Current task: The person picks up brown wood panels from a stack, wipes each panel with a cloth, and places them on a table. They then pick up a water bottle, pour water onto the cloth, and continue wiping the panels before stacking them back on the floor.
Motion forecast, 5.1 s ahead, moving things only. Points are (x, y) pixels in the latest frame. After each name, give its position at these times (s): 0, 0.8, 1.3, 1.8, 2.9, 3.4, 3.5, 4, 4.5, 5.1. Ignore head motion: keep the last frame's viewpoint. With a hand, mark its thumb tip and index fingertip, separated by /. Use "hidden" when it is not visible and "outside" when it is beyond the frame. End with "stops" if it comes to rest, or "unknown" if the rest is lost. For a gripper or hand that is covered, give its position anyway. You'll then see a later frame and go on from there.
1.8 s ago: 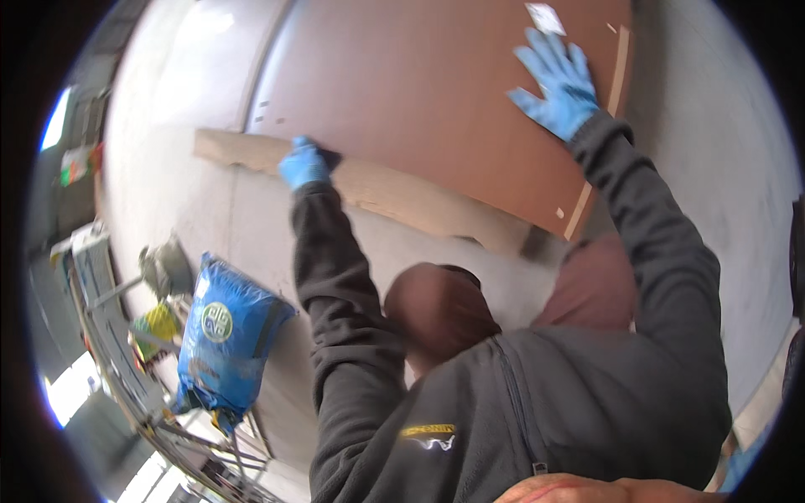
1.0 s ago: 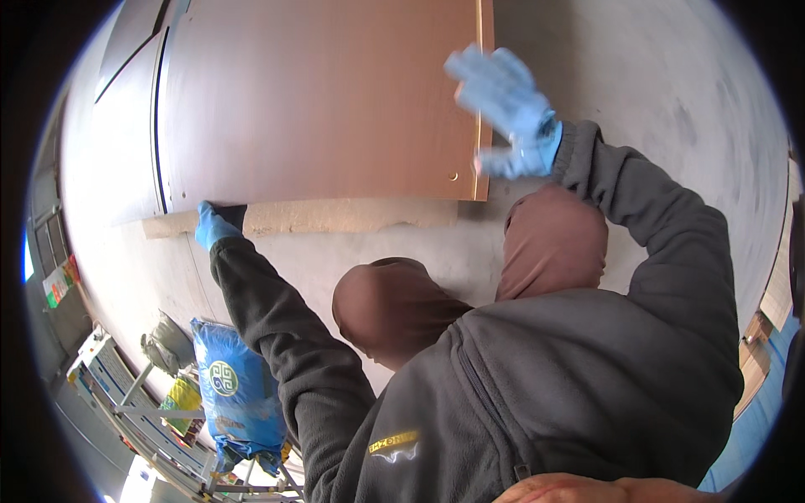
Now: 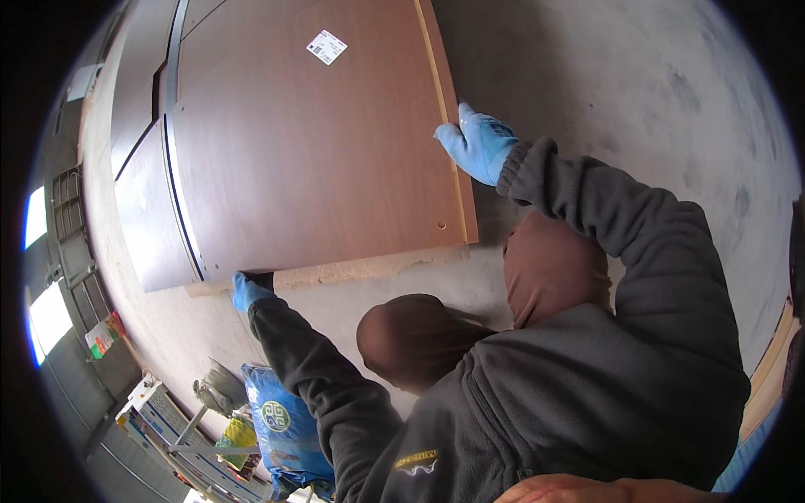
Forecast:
brown wood panel with white label: (314, 141) (310, 142) (313, 141) (313, 147) (327, 147) (332, 145) (332, 145) (321, 147) (317, 167) (309, 139)
left hand: (236, 269)/(243, 266) (221, 262)/(235, 266) (221, 267)/(235, 264) (222, 267)/(228, 267) (221, 263)/(231, 257) (239, 248)/(250, 259) (239, 248)/(250, 259) (238, 253)/(250, 253) (236, 252)/(255, 256) (238, 265)/(246, 263)
right hand: (444, 129)/(460, 122) (420, 3)/(436, 16) (420, 5)/(439, 12) outside/(450, 3) outside outside outside outside outside/(444, 3) (421, 6)/(443, 8)

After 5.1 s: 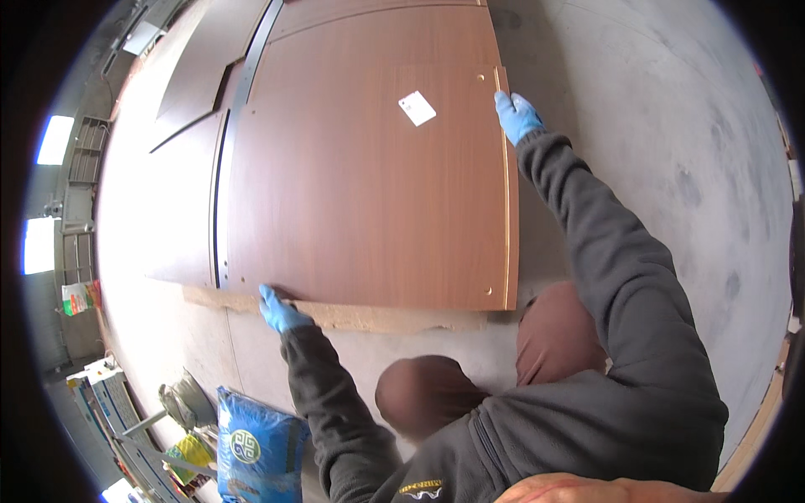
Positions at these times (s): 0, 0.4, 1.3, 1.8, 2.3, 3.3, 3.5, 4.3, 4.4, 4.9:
brown wood panel with white label: (375, 186) (338, 181) (338, 181) (338, 181) (338, 181) (338, 181) hidden hidden hidden hidden
left hand: (262, 285)/(268, 286) (430, 404)/(387, 375) outside/(353, 494) outside outside outside outside outside outside outside
right hand: (494, 93)/(506, 98) (536, 361)/(530, 320) (572, 468)/(582, 454) (576, 486)/(575, 464) (678, 347)/(677, 335) outside outside outside outside outside

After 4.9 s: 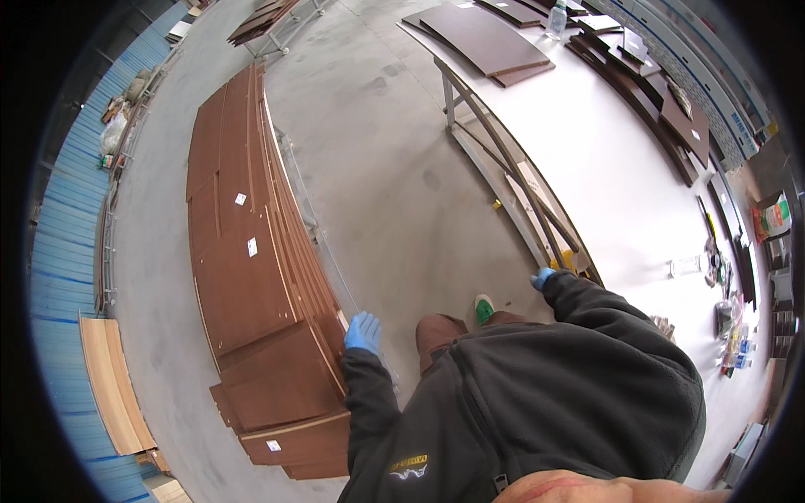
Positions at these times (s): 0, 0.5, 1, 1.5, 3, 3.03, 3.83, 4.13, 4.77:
left hand: (352, 315)/(366, 311) (325, 267)/(341, 268) (273, 273)/(298, 262) (289, 279)/(303, 265) (309, 233)/(330, 233) (314, 224)/(334, 225) (389, 109)/(398, 120) (404, 83)/(406, 93) (435, 45)/(419, 40)
right hand: (530, 280)/(538, 281) (417, 220)/(423, 222) (452, 175)/(461, 179) (379, 156)/(387, 156) (465, 92)/(480, 85) (474, 87)/(490, 80) (512, 84)/(532, 88) (520, 87)/(539, 96) (522, 77)/(539, 90)

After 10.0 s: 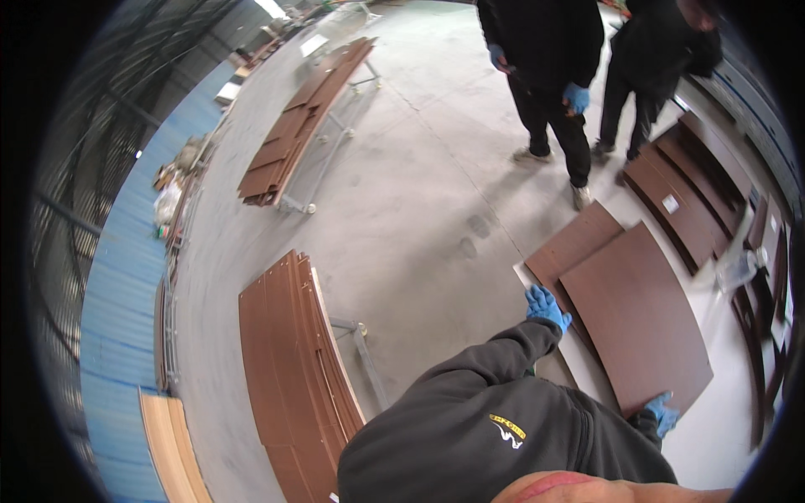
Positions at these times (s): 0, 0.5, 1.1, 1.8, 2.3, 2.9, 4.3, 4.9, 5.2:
brown wood panel with white label: (638, 317) (638, 317) (638, 317) (638, 317) (638, 317) (638, 317) (704, 341) (683, 446) outside
left hand: (567, 316)/(544, 289) (570, 316)/(545, 287) (568, 317)/(546, 289) (569, 316)/(546, 288) (546, 318)/(526, 302) (542, 373)/(527, 365) (696, 312)/(698, 295) (704, 428)/(700, 419) (674, 489)/(668, 486)
right hand: (670, 392)/(678, 413) (671, 393)/(678, 412) (671, 393)/(678, 413) (671, 392)/(678, 411) (660, 381)/(687, 380) (619, 386)/(647, 362) (738, 399)/(752, 379) (644, 502)/(647, 490) outside

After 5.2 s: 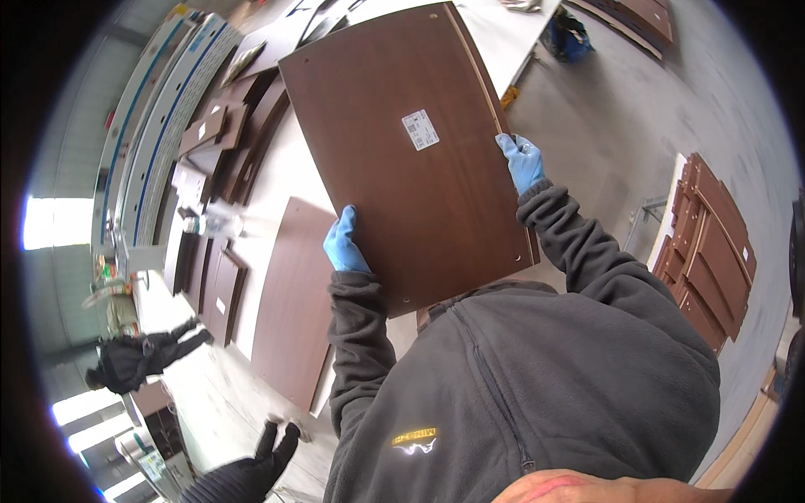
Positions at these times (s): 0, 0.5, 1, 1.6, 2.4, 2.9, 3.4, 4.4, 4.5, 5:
brown wood panel with white label: (409, 157) (500, 77) (583, 57) (568, 14) outside outside outside stops
left hand: (350, 204)/(361, 205) (444, 89)/(446, 100) (545, 27)/(538, 36) outside outside (519, 16)/(500, 20) (540, 21)/(519, 21) outside/(516, 4) outside outside
right hand: (501, 134)/(496, 141) (580, 86)/(572, 95) (634, 81)/(627, 90) (607, 25)/(604, 37) (578, 1)/(576, 12) outside outside outside outside outside

